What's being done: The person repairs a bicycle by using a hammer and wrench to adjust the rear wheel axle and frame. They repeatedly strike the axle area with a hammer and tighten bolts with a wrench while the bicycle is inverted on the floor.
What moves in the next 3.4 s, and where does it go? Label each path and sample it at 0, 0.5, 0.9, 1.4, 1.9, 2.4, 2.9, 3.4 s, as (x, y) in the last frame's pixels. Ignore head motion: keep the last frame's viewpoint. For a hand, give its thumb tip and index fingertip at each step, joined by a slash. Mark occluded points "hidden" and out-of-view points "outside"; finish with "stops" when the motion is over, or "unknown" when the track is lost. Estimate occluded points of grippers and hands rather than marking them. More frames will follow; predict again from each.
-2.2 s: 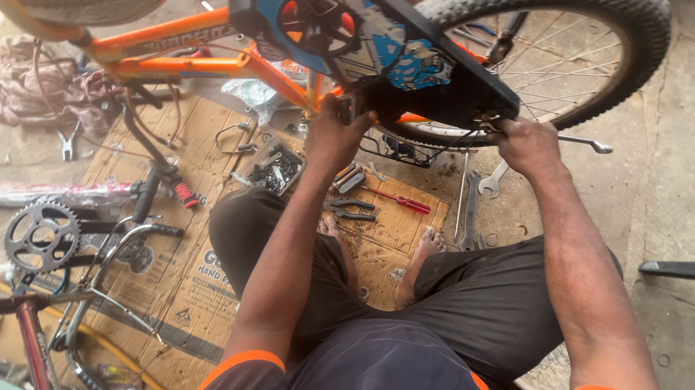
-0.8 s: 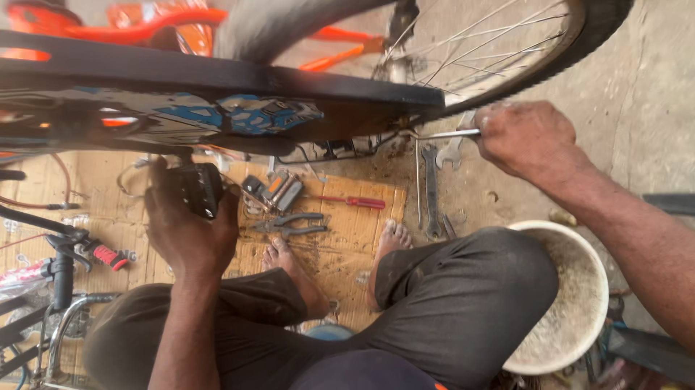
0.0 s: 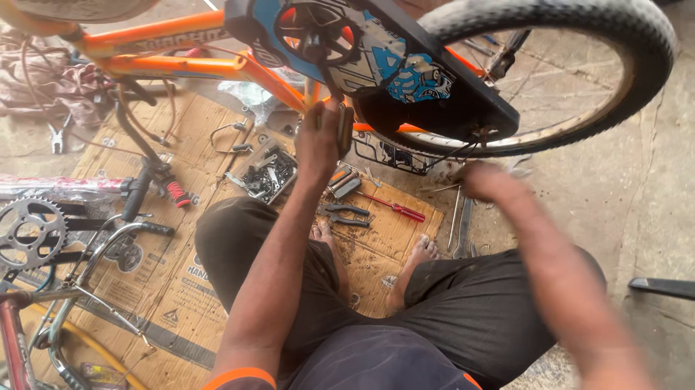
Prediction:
orange bicycle: (315, 65) (327, 58) (334, 64) (320, 83) (334, 169) (329, 210) (346, 184) (406, 68)
silver ring wrench: (447, 187) (424, 193) (424, 193) (424, 193) hidden hidden hidden hidden
left hand: (333, 103)/(334, 113) (168, 7)/(201, 25) (180, 17)/(214, 37) (158, 47)/(185, 45) (192, 121)/(198, 128) (181, 158)/(192, 162) (175, 106)/(198, 113) (269, 33)/(276, 6)
right hand: (467, 185)/(454, 184) outside/(556, 1) outside/(542, 3) (469, 53)/(493, 58) (465, 167)/(482, 165) (393, 158)/(406, 170) (409, 139)/(416, 147) outside

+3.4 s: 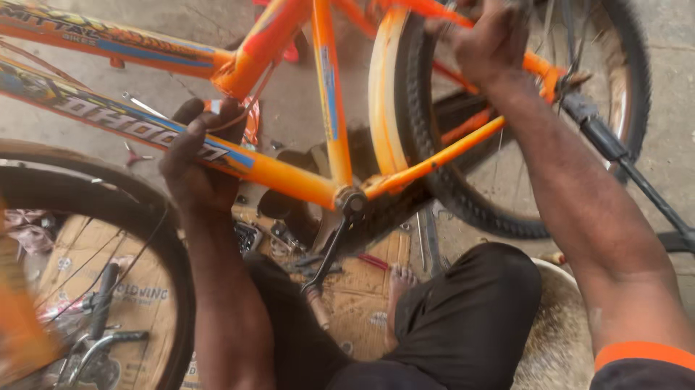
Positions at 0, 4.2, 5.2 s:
orange bicycle: (331, 119) (304, 101) (314, 56)
wooden-handled hammer: (90, 202) (90, 202) (130, 197)
left hand: (192, 128)/(194, 101) (215, 158)/(196, 153) (189, 191)/(172, 180)
right hand: (428, 27)/(461, 14) (381, 82)/(397, 35) (303, 72)/(298, 9)

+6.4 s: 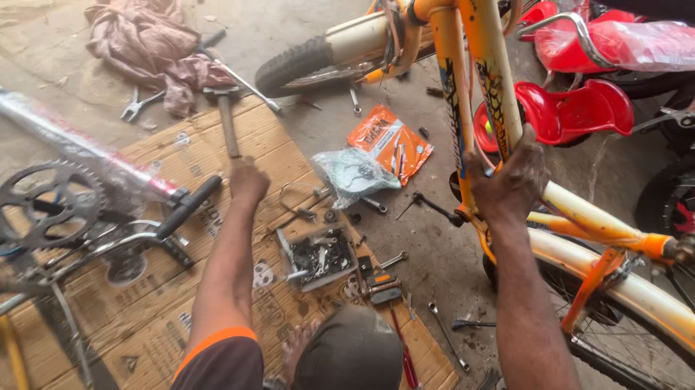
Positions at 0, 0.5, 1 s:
wooden-handled hammer: (227, 122) (219, 121) (246, 165)
left hand: (260, 165)/(247, 154) (232, 146)/(211, 141) (273, 192)/(278, 198)
right hand: (466, 154)/(529, 124) (469, 178)/(538, 146) (451, 177)/(518, 138)

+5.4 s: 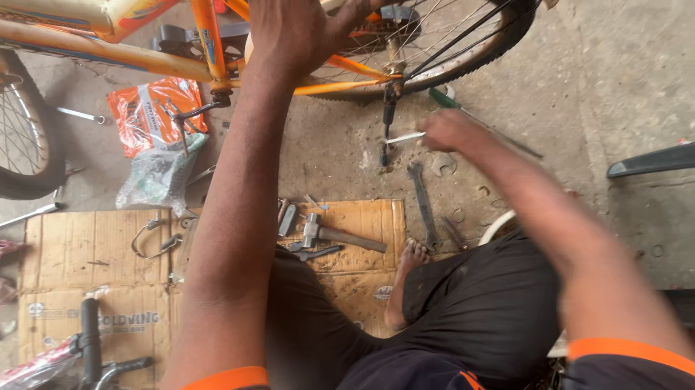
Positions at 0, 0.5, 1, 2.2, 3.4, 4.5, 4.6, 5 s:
orange bicycle: hidden hidden hidden (212, 61) (212, 53) (223, 51) (222, 44) (218, 61)
silver ring wrench: (413, 136) (430, 92) (431, 97) (435, 96) (432, 103) (443, 99) (441, 100) (443, 115)
right hand: (420, 143)/(424, 139) (436, 99)/(450, 95) (429, 110)/(454, 107) (451, 100)/(460, 106) (445, 110)/(458, 114) (457, 108)/(471, 104) (453, 109)/(466, 104) (514, 103)/(489, 111)

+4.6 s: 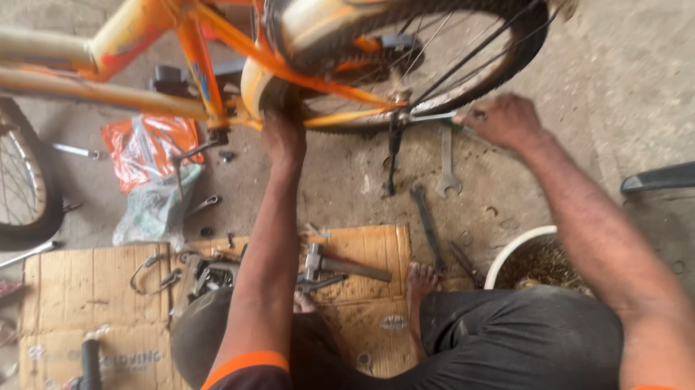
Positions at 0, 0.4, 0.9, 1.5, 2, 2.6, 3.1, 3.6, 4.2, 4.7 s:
orange bicycle: (217, 70) (213, 89) (196, 91) (181, 104) (185, 112) (188, 120) (189, 112) (190, 112) (186, 117) (188, 121)
silver ring wrench: (443, 116) (446, 131) (448, 128) (382, 146) (373, 219) (372, 215) (372, 215) (372, 215) (372, 215) (371, 209)
wooden-handled hammer: (343, 266) (343, 266) (343, 266) (343, 266) (332, 268) (380, 229) (422, 174) (418, 177) (412, 217) (420, 218)
left hand: (299, 93)/(277, 96) (291, 109)/(258, 102) (284, 112)/(268, 104) (272, 123)/(264, 117) (274, 130)/(267, 122) (274, 134)/(269, 129) (273, 132)/(266, 125) (271, 131)/(265, 126) (276, 141)/(256, 125) (288, 178)/(295, 170)
right hand: (456, 125)/(470, 118) (520, 117)/(494, 125) (535, 97)/(501, 126) (362, 150)/(355, 135) (320, 273)/(331, 252) (373, 250)/(373, 238) (410, 184)/(401, 186) (410, 179)/(402, 186) (395, 220)/(400, 217) (355, 225)/(355, 219)

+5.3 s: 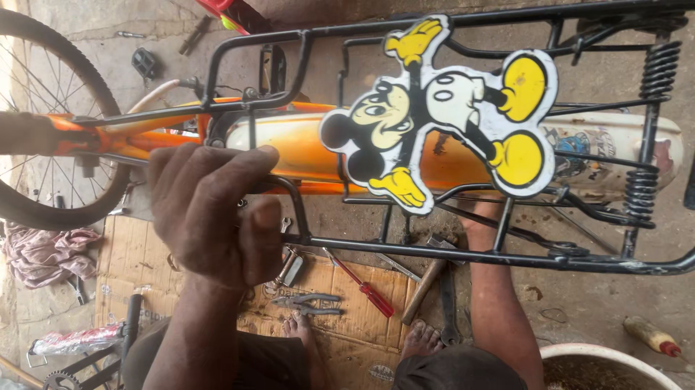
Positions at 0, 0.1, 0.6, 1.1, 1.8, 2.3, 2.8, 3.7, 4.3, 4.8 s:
orange bicycle: (217, 135) (218, 136) (211, 150) (202, 162) (203, 161) (193, 154) (190, 151) (202, 141) (184, 162) (192, 163)
silver ring wrench: (397, 265) (397, 265) (397, 265) (397, 265) (401, 255) (435, 229) (440, 229) (444, 221) (457, 205) (421, 215)
left hand: (258, 193)/(266, 161) (257, 196)/(266, 158) (259, 200)/(266, 176) (262, 222)/(276, 195) (288, 172)/(297, 158) (322, 117)/(327, 105) (344, 104)/(347, 89) (356, 86)/(362, 61) (330, 127)/(330, 111) (316, 133)/(320, 116)
right hand: (499, 166)/(480, 159) (492, 164)/(473, 156) (527, 175)/(515, 164) (439, 219)/(439, 218) (417, 239)/(415, 236) (499, 185)/(502, 197) (491, 196)/(485, 191) (517, 177)/(507, 180) (528, 175)/(529, 189) (446, 171)/(445, 163)

